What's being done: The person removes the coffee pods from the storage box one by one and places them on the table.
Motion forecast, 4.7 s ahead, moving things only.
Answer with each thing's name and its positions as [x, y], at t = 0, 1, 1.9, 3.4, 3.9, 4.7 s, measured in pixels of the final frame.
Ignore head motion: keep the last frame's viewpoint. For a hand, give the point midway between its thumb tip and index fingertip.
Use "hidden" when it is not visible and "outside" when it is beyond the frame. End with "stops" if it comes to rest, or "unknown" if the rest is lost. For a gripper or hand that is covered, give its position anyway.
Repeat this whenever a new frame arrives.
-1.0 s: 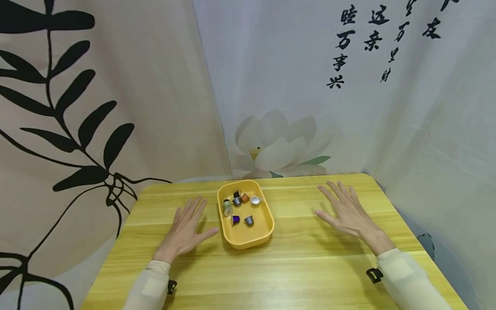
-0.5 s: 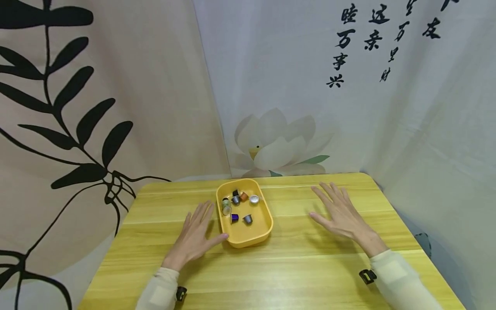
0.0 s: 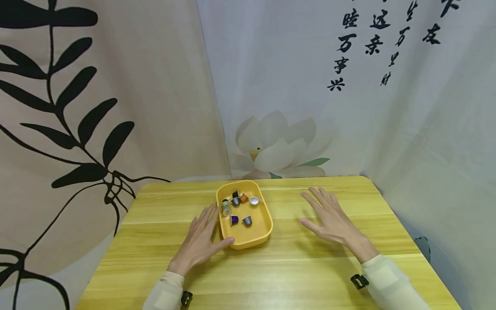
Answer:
right hand: [297, 206] [270, 209] [245, 212] [242, 226] [241, 225] [242, 215]

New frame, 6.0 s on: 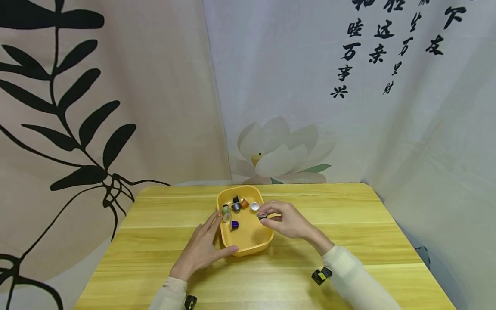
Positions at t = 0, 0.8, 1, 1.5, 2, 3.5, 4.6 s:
gray metallic coffee pod: [263, 217] [279, 217] [286, 219] [290, 222] [288, 224] [284, 226] [283, 229]
right hand: [255, 218] [273, 218] [278, 220] [282, 222] [281, 226] stops

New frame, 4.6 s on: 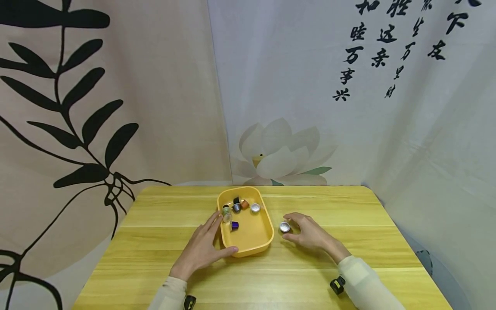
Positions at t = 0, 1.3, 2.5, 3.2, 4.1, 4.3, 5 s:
right hand: [279, 226] [270, 210] [236, 219] [227, 226] [232, 231] stops

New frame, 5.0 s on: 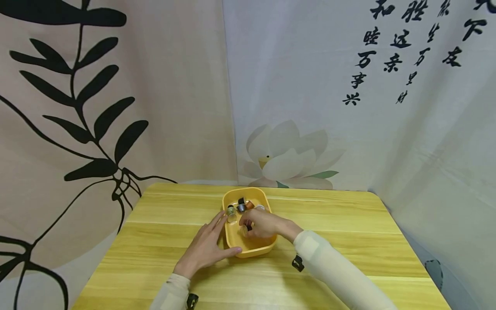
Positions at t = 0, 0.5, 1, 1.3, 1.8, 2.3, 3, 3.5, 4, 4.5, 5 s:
purple coffee pod: [247, 228] [250, 229] [255, 227] [258, 227] [262, 226] [273, 225] [291, 225] [303, 223] [305, 224] [305, 227] [303, 229]
right hand: [238, 230] [242, 228] [247, 228] [250, 229] [254, 228] [265, 227] [283, 227] [295, 225] [298, 225] [297, 227] [295, 230]

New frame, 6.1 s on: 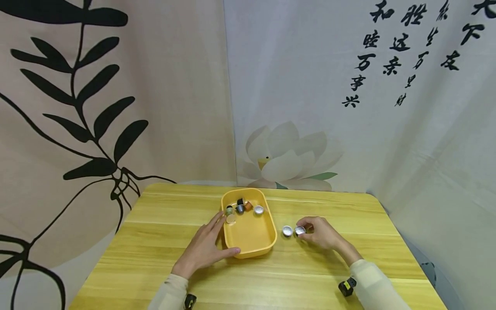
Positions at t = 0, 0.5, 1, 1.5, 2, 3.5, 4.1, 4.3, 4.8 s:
right hand: [293, 232] [292, 231] [292, 230] [293, 226] [291, 219] [257, 210] [252, 210] stops

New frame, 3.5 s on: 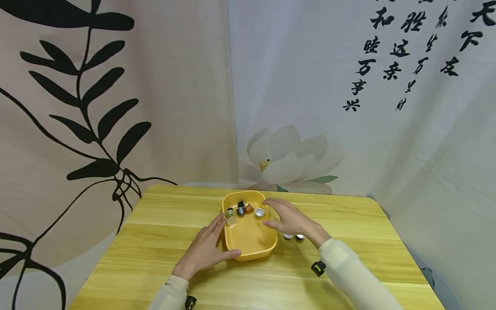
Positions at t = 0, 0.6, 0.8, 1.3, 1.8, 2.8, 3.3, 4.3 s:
silver-topped coffee pod: [260, 213] [260, 213] [260, 213] [260, 213] [259, 212] [259, 213] [258, 211] [274, 212]

